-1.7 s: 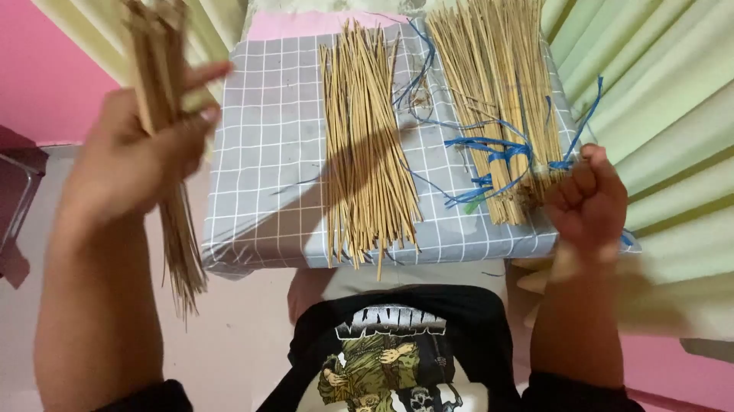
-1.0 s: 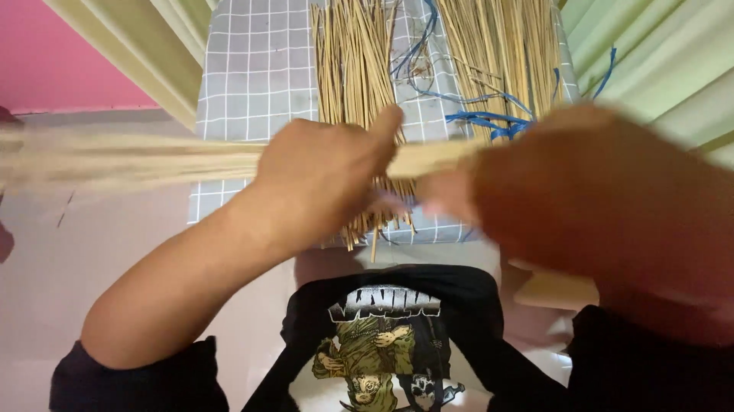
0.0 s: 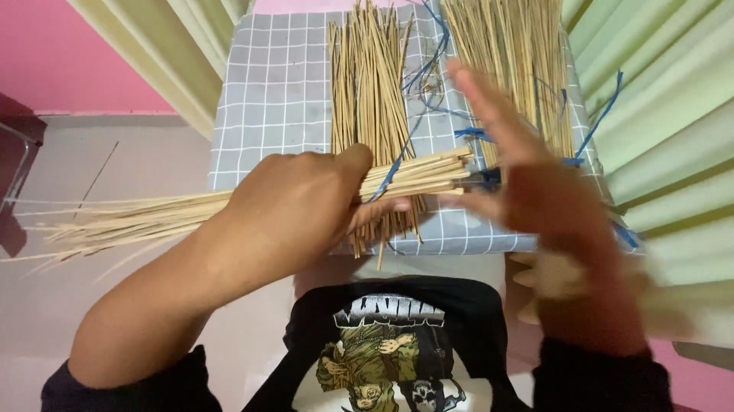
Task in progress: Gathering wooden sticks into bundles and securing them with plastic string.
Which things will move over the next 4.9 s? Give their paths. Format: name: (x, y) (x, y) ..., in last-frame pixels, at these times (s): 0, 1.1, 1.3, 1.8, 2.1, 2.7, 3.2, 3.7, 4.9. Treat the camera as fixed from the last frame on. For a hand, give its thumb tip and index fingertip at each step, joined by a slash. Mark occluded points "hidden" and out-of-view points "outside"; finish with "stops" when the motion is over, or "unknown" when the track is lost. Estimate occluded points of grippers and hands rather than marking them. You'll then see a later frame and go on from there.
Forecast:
thick bundle of wooden sticks: (252, 208) (201, 205) (206, 227) (210, 218) (240, 241) (243, 177) (218, 207) (209, 188) (258, 189)
blue plastic string: (392, 172) (362, 179) (397, 212) (369, 181) (388, 215) (388, 161) (380, 169) (372, 178) (416, 203)
left hand: (405, 214)/(351, 190) (361, 192)/(341, 190) (363, 231)/(377, 215) (344, 197)/(345, 188) (361, 223)/(361, 221) (366, 160)/(353, 158) (367, 208)/(374, 205) (346, 175)/(349, 178) (395, 203)/(399, 205)
right hand: (444, 203)/(464, 66) (457, 271)/(465, 284) (454, 225)/(423, 215) (401, 239)/(385, 236) (400, 170)/(389, 175) (401, 202)/(402, 197) (402, 224)/(411, 238) (421, 231)/(412, 241) (417, 186)/(408, 189)

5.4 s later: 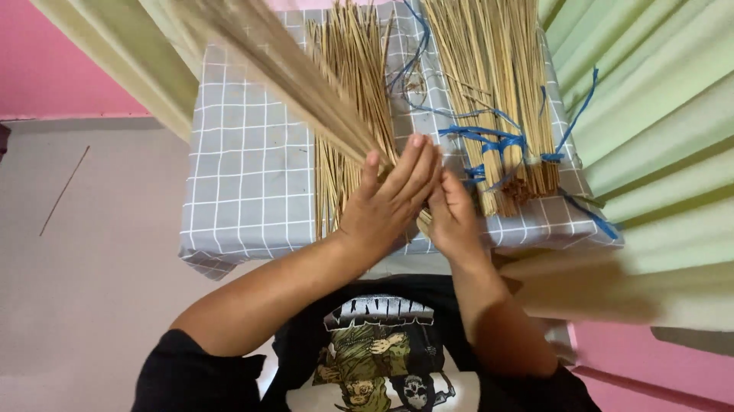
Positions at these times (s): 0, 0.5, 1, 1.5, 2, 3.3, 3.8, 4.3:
thick bundle of wooden sticks: (310, 97) (397, 114) (401, 115) (407, 122) (426, 125) (434, 116) (386, 121) (399, 134)
blue plastic string: (408, 208) (413, 212) (417, 217) (419, 221) (429, 218) (414, 204) (395, 199) (399, 204)
left hand: (417, 176)/(442, 149) (371, 208)/(389, 193) (366, 237)/(377, 252) (353, 235)/(361, 239) (392, 212)/(391, 200) (411, 210)/(418, 199) (389, 200)/(394, 197) (387, 196)/(391, 194)
right hand: (433, 178)/(414, 181) (437, 184)/(425, 191) (442, 188)/(433, 194) (440, 192)/(429, 197) (449, 191)/(436, 193) (425, 205)/(419, 198) (398, 202)/(394, 194) (427, 190)/(453, 150)

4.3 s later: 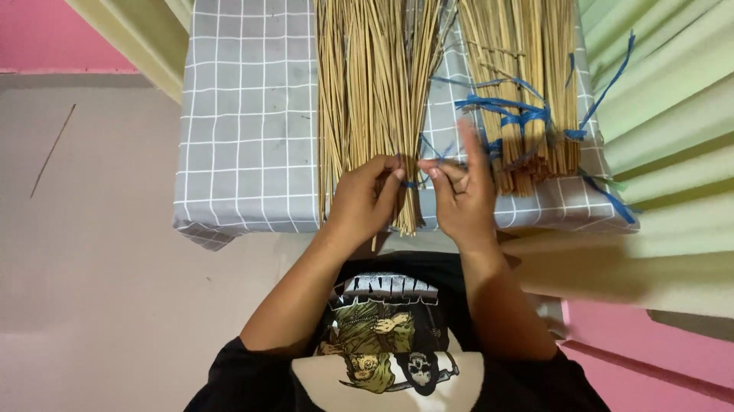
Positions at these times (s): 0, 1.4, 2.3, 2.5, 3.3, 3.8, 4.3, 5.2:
thick bundle of wooden sticks: (411, 97) (411, 97) (411, 97) (411, 97) (411, 97) (411, 97) (432, 99) outside
blue plastic string: (411, 183) (416, 176) (415, 191) (414, 186) (423, 186) (422, 189) (429, 196) (595, 112)
left hand: (398, 174)/(402, 171) (409, 175)/(418, 172) (408, 180)/(420, 171) (407, 180)/(424, 165) (390, 157)/(383, 132) (383, 151)/(389, 138) (426, 204)/(433, 182) (310, 165)/(305, 149)
right hand: (441, 168)/(475, 125) (411, 178)/(421, 154) (424, 184)/(417, 186) (428, 181)/(417, 174) (463, 199)/(451, 200) (473, 202)/(464, 204) (420, 230)/(446, 194) (598, 141)/(616, 96)

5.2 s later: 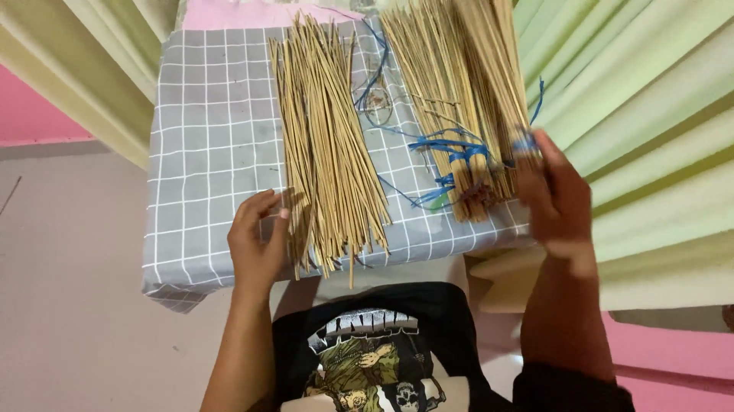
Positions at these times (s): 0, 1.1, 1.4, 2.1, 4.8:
thick bundle of wooden sticks: (502, 63) (496, 93) (493, 100) (451, 87) (451, 87)
blue plastic string: (523, 144) (493, 142) stops
long blue plastic string: (374, 80) (374, 80) (374, 80) (365, 88) (585, 160)
left hand: (285, 212)/(279, 197) (279, 212)/(279, 201) (280, 211)/(280, 201) (278, 214)/(278, 202) (132, 175)/(115, 144)
right hand: (529, 167)/(536, 131) (498, 154)/(501, 132) (506, 155)/(508, 137) (414, 137)/(416, 141) (597, 69)/(565, 87)

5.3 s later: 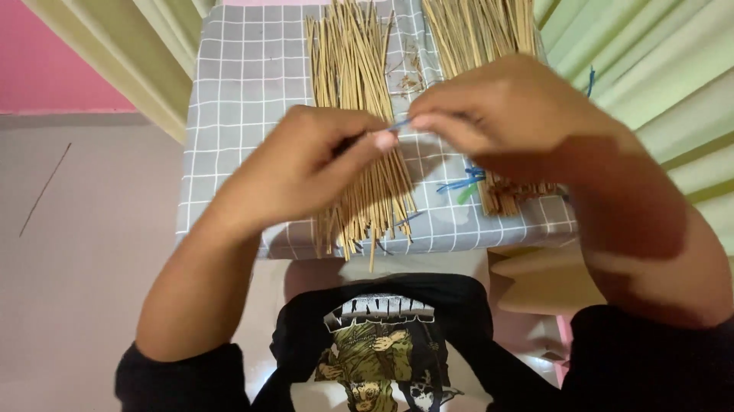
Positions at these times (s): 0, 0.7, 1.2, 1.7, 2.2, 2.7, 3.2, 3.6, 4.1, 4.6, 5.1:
long blue plastic string: (401, 124) (362, 185) (418, 89) (506, 74) (477, 76) (485, 89) stops
handful of thin wooden sticks: hidden hidden hidden hidden hidden (336, 134) (334, 132) (291, 119) (328, 116) (309, 123) (315, 118)
small bunch of a few wooden sticks: hidden hidden hidden hidden hidden hidden hidden hidden hidden (421, 158) (364, 107)
left hand: (390, 143)/(390, 164) (284, 110)/(280, 117) (292, 121)/(275, 144) (395, 148)/(389, 154) (323, 144)/(304, 185) (349, 166)/(327, 154) (346, 164)/(327, 159) (294, 144)/(299, 144) (331, 124)/(342, 133) (313, 139)/(332, 149) (336, 156)/(346, 143)
right hand: (422, 123)/(407, 133) (508, 58)/(534, 5) (577, 40)/(551, 39) (370, 177)/(370, 77) (518, 6)/(494, 6) (411, 154)/(417, 128) (378, 199)/(373, 180) (370, 200)/(368, 183) (344, 168)/(376, 117) (430, 142)/(421, 129) (356, 204)/(366, 187)

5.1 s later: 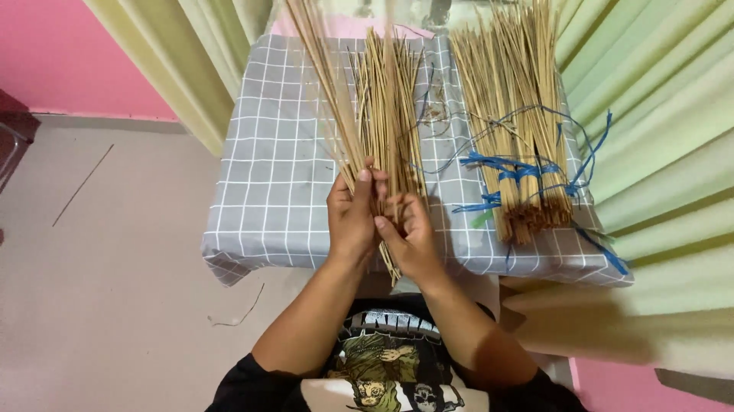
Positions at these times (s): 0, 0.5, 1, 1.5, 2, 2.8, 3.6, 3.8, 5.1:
handful of thin wooden sticks: (347, 137) (348, 141) (343, 141) (414, 159) (397, 159) (377, 167) (335, 171) (331, 171) (316, 143)
small bunch of a few wooden sticks: (391, 132) (394, 135) (464, 140) (466, 147) (492, 153) (513, 168) (590, 153) (495, 157) (513, 165)
left hand: (363, 172)/(373, 161) (363, 171)/(373, 159) (360, 174)/(369, 169) (407, 207)/(405, 213) (394, 198)/(396, 218) (374, 200)/(386, 215) (338, 189)/(351, 204) (335, 186)/(351, 200) (317, 145)/(338, 147)
right hand: (377, 218)/(387, 204) (385, 212)/(381, 214) (414, 211)/(408, 191) (407, 207)/(407, 190) (439, 197)/(427, 200) (444, 197)/(431, 203) (568, 128)/(554, 142) (462, 182)/(451, 200) (452, 200)/(437, 194)

